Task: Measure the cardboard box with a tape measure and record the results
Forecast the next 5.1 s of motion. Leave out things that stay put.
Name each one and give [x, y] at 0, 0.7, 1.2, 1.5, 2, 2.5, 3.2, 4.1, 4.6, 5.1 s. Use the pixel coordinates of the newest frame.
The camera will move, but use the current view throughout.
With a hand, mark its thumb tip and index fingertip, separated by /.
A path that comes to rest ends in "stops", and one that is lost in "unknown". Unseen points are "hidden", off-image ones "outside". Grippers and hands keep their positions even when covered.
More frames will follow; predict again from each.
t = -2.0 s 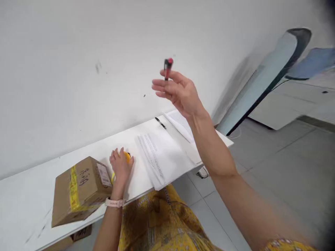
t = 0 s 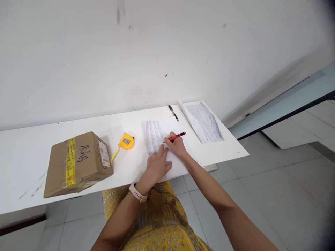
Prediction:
red and black pen: [175, 137] [176, 137] [175, 137] [175, 137] [176, 137] [177, 136] hidden [154, 148] stops
yellow tape measure: [127, 142] [127, 142] [127, 142] [127, 142] [127, 142] [127, 142] [127, 142] [121, 205] [108, 244] [89, 250]
left hand: [170, 163]/[168, 149] [169, 163]/[169, 148] [170, 163]/[169, 149] [170, 162]/[168, 149] [170, 163]/[168, 148] [170, 163]/[168, 149] [156, 195]/[161, 185] [113, 233]/[110, 189] outside/[94, 210] outside/[84, 239]
right hand: [166, 139]/[171, 142] [166, 139]/[172, 142] [166, 139]/[172, 142] [167, 139]/[172, 142] [167, 139]/[173, 142] [168, 139]/[173, 142] [155, 137]/[148, 132] [115, 233]/[102, 196] [84, 240]/[100, 224] [55, 239]/[80, 225]

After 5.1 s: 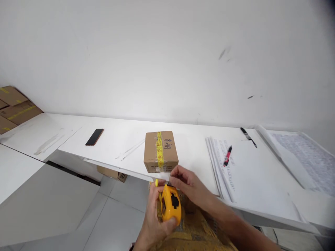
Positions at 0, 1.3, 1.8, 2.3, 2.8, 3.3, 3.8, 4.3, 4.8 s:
yellow tape measure: [171, 204] [168, 204] [145, 203] [122, 172] [130, 156] [131, 160] [152, 213] [140, 188] [159, 181]
cardboard box with yellow tape: [161, 151] [161, 151] [161, 151] [161, 151] [161, 151] [161, 151] [161, 151] [161, 151] [189, 155]
left hand: [177, 216]/[170, 193] [167, 197]/[171, 183] [145, 205]/[159, 185] [121, 171]/[136, 163] [129, 150]/[140, 155] [130, 156]/[141, 157] [149, 227]/[166, 197] [137, 191]/[140, 174] [165, 186]/[165, 162]
right hand: [170, 177]/[174, 181] [159, 133]/[161, 137] [190, 129]/[180, 126] [187, 157]/[184, 156] [176, 159]/[172, 157] [175, 160]/[173, 159] [186, 168]/[189, 171] [177, 173]/[179, 150] [206, 141]/[206, 141]

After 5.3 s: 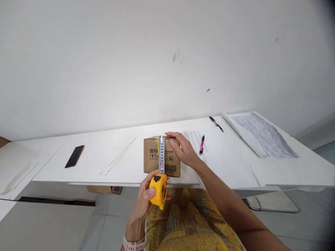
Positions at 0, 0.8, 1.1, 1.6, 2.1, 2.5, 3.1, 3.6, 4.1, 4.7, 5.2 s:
red and black pen: [202, 145] [202, 145] [202, 145] [202, 145] [202, 145] [202, 145] [209, 142] [215, 140] [225, 142] stops
yellow tape measure: [159, 190] [162, 195] [162, 193] [161, 194] [145, 211] [179, 204] [210, 140] [193, 146] stops
cardboard box with yellow tape: [162, 156] [163, 155] [163, 155] [163, 155] [153, 148] stops
left hand: [155, 190]/[161, 172] [163, 200]/[164, 178] [162, 197]/[164, 177] [162, 199]/[163, 178] [142, 224]/[144, 192] [180, 216]/[172, 177] [212, 147]/[209, 131] [197, 153]/[196, 142] [218, 186]/[215, 162] [207, 172]/[212, 166] [215, 166]/[213, 155]
right hand: [172, 141]/[166, 135] [172, 138]/[162, 138] [172, 138]/[162, 137] [173, 138]/[163, 137] [163, 160]/[155, 154] [192, 170]/[186, 168] [204, 135]/[206, 133] [219, 136]/[213, 134] [219, 137]/[215, 143] [212, 143]/[214, 145] [214, 144]/[218, 149]

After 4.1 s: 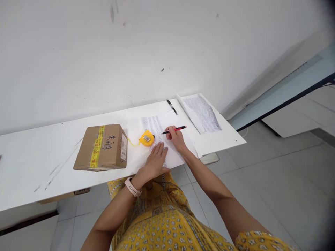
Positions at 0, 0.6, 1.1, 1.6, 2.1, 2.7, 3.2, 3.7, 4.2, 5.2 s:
red and black pen: [174, 130] [176, 133] [175, 131] [174, 131] [174, 132] [174, 132] [174, 132] [174, 132] [175, 132] [157, 137]
left hand: [170, 170]/[168, 149] [161, 160]/[165, 153] [168, 152]/[167, 142] [167, 153]/[167, 143] [168, 152]/[167, 142] [168, 152]/[167, 142] [168, 152]/[167, 143] [168, 152]/[166, 142] [168, 152]/[166, 142] [155, 145]/[145, 132]
right hand: [169, 126]/[166, 132] [164, 132]/[167, 133] [166, 133]/[169, 136] [165, 133]/[169, 136] [165, 135]/[170, 137] [165, 134]/[170, 137] [166, 134]/[170, 137] [167, 134]/[170, 136] [167, 134]/[171, 136] [171, 130]/[166, 126]

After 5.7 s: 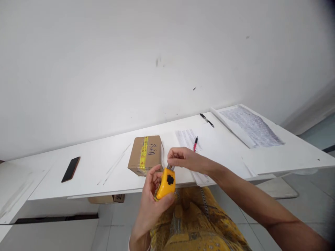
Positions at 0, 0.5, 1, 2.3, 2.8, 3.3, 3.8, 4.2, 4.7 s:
yellow tape measure: [166, 185] [133, 201] [136, 197] [119, 162] [117, 166] [123, 218] [120, 175] [136, 166] [142, 163]
cardboard box with yellow tape: [146, 155] [146, 155] [146, 155] [146, 155] [146, 155] [147, 158] [147, 151] [147, 146] [147, 145]
left hand: [170, 190]/[159, 166] [126, 195]/[137, 185] [129, 191]/[140, 182] [117, 156]/[127, 155] [113, 171]/[125, 160] [115, 229]/[128, 198] [116, 176]/[123, 165] [135, 166]/[139, 155] [141, 161]/[145, 153]
right hand: [167, 161]/[171, 163] [142, 136]/[149, 137] [144, 138]/[148, 141] [157, 164]/[158, 167] [159, 162]/[163, 167] [152, 181]/[147, 157] [147, 151]/[145, 144] [147, 135]/[146, 133] [149, 132]/[140, 131]

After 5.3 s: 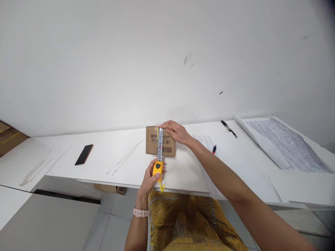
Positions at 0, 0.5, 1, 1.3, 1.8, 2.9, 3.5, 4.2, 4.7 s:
red and black pen: [214, 151] [214, 151] [214, 151] [214, 151] [214, 151] [238, 155] [242, 153] [239, 153] [237, 153]
yellow tape measure: [158, 170] [149, 177] [173, 210] [202, 209] [191, 165] [187, 151] stops
left hand: [160, 174]/[160, 160] [148, 183]/[152, 165] [169, 225]/[174, 193] [205, 233]/[204, 189] [199, 172]/[185, 145] [227, 184]/[225, 169] [233, 179]/[229, 163] stops
right hand: [167, 128]/[158, 127] [166, 130]/[159, 122] [201, 158]/[187, 150] [232, 182]/[223, 187] [231, 149]/[229, 154] [227, 146]/[221, 148] [224, 150]/[229, 153] [225, 153]/[232, 157] [225, 154]/[231, 158]

